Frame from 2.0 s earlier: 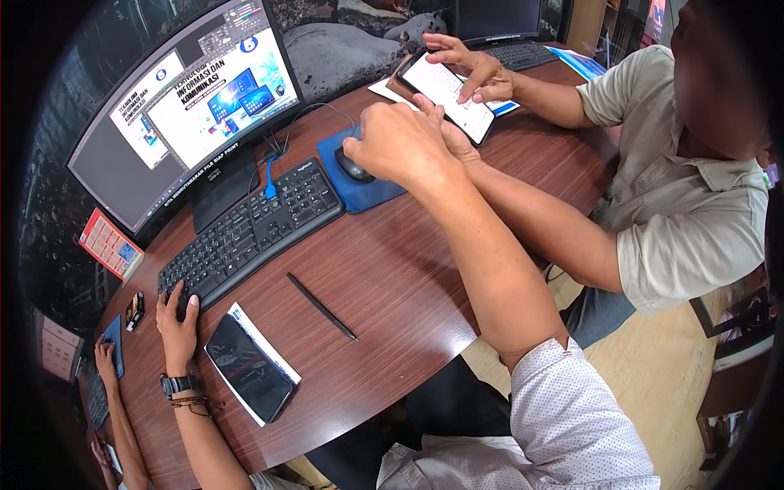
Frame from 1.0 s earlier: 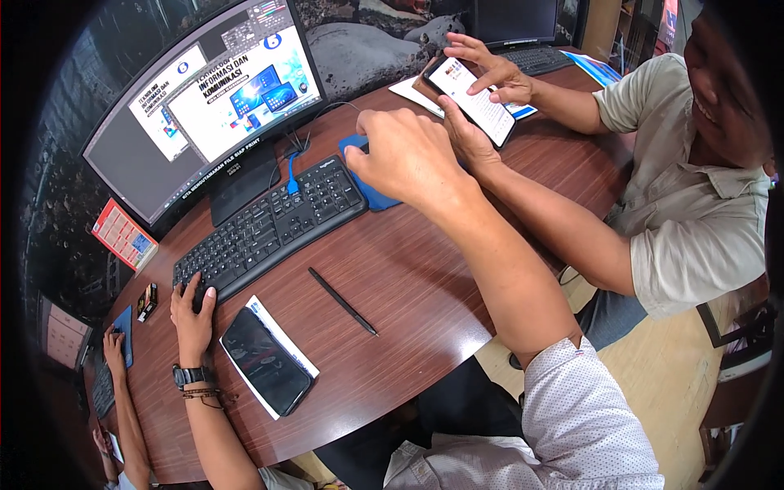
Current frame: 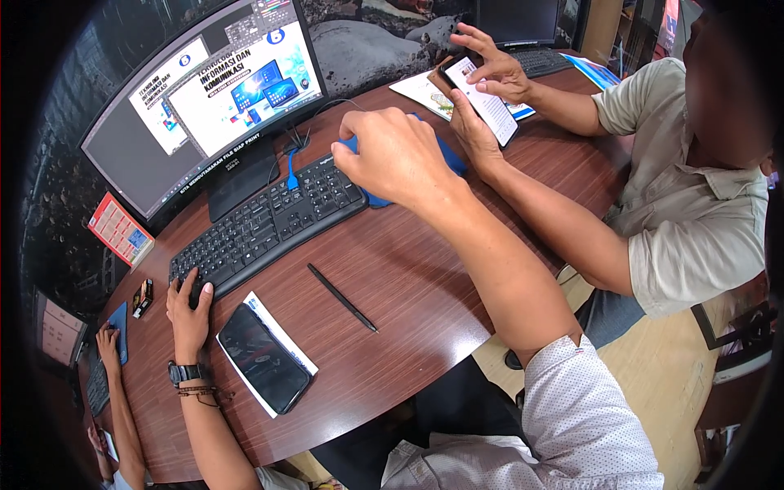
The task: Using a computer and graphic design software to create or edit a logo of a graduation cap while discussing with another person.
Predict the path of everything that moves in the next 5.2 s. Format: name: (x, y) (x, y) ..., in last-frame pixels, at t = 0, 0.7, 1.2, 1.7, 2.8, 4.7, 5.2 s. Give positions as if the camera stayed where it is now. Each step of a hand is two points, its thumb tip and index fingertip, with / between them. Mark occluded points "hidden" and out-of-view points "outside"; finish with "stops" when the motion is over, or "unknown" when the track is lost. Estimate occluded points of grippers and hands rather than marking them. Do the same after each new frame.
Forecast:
right hand: (342, 148)/(354, 140) (343, 147)/(356, 140) (346, 149)/(359, 148) (327, 161)/(337, 159) (310, 175)/(328, 178) (308, 187)/(318, 187) (306, 183)/(319, 186)

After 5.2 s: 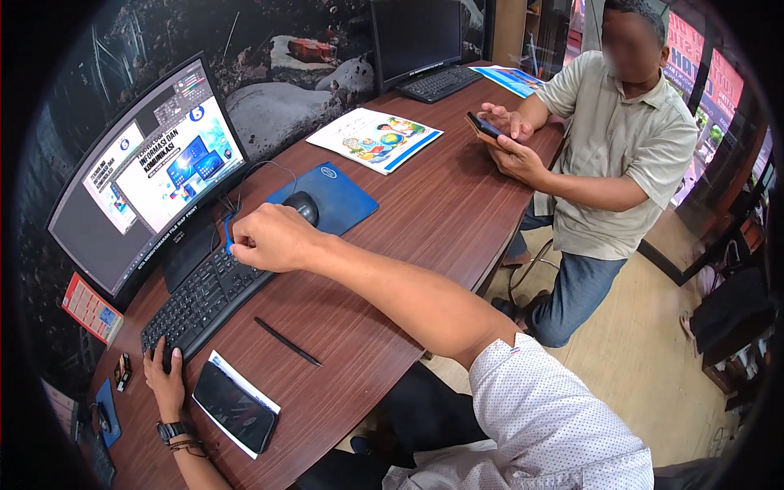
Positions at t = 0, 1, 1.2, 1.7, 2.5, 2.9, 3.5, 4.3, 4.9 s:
right hand: (238, 247)/(250, 248) (239, 250)/(250, 250) (239, 250)/(251, 251) (243, 249)/(257, 249) (302, 201)/(306, 182) (296, 201)/(310, 176) (300, 215)/(296, 196) stops

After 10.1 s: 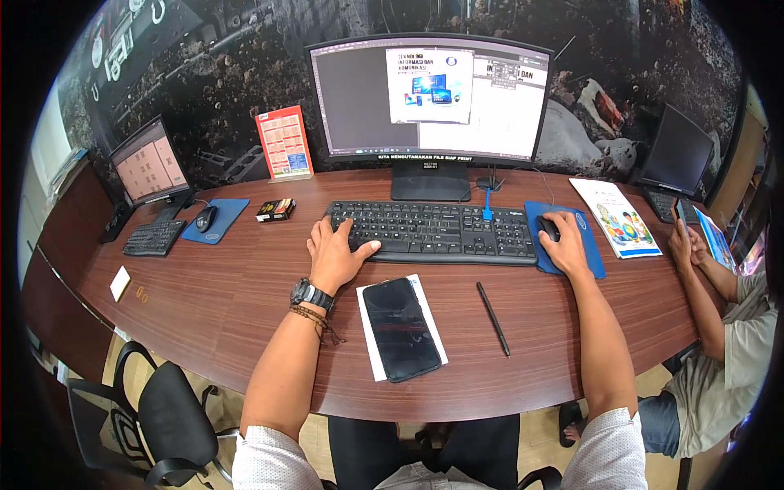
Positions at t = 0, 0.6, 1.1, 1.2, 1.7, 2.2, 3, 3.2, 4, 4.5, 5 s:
left hand: (376, 245)/(348, 222) (376, 247)/(350, 223) (375, 245)/(351, 223) (374, 245)/(352, 223) (366, 240)/(339, 236) (365, 240)/(339, 236) (379, 246)/(362, 222) (378, 248)/(363, 227) unknown

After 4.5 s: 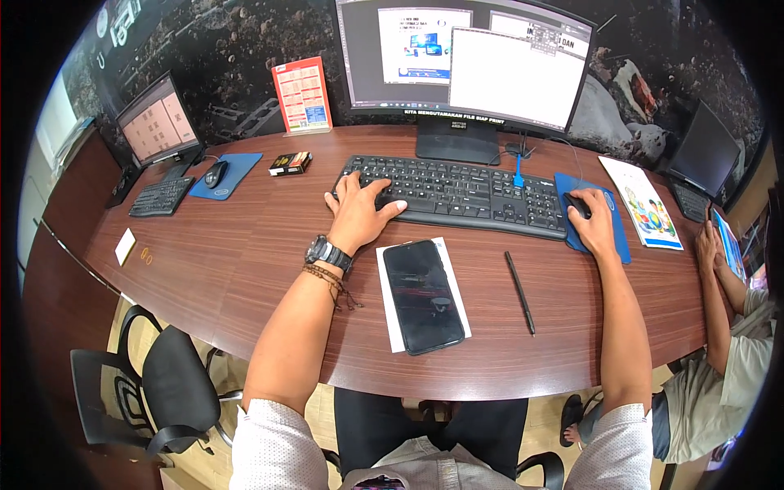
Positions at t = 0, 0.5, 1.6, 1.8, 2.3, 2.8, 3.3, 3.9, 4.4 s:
left hand: (402, 208)/(386, 184) (402, 209)/(385, 186) (402, 207)/(385, 182) (401, 208)/(383, 180) (393, 196)/(366, 174) (390, 193)/(364, 177) (388, 189)/(364, 176) (398, 202)/(364, 174) (400, 204)/(366, 176)
right hand: (573, 210)/(575, 195) (573, 208)/(577, 190) (573, 209)/(576, 193) (573, 210)/(577, 193) (574, 209)/(578, 193) (574, 208)/(577, 193) (574, 208)/(578, 192) (572, 203)/(575, 186) (516, 199)/(509, 191)

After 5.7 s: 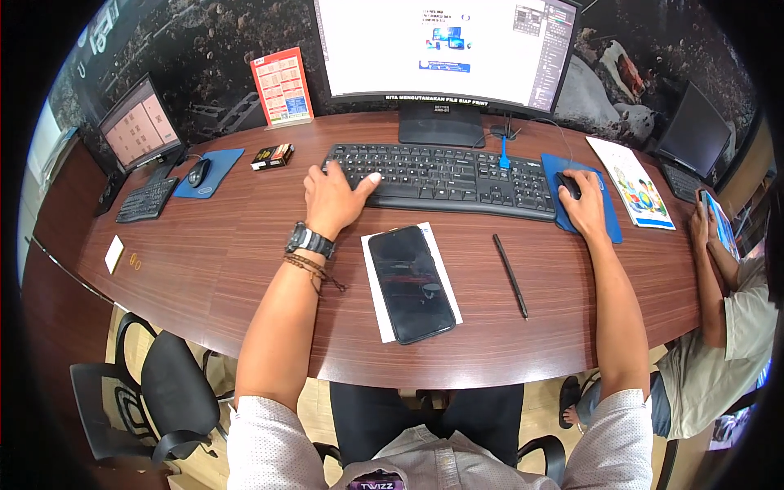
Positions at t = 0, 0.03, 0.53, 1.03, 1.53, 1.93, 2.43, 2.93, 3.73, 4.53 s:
left hand: (381, 179)/(342, 164) (376, 178)/(334, 169) (374, 180)/(335, 187) (375, 180)/(335, 189) (375, 180)/(336, 189) (375, 181)/(335, 189) (369, 184)/(339, 176) (368, 184)/(341, 171) (368, 185)/(344, 177) (382, 188)/(373, 175)

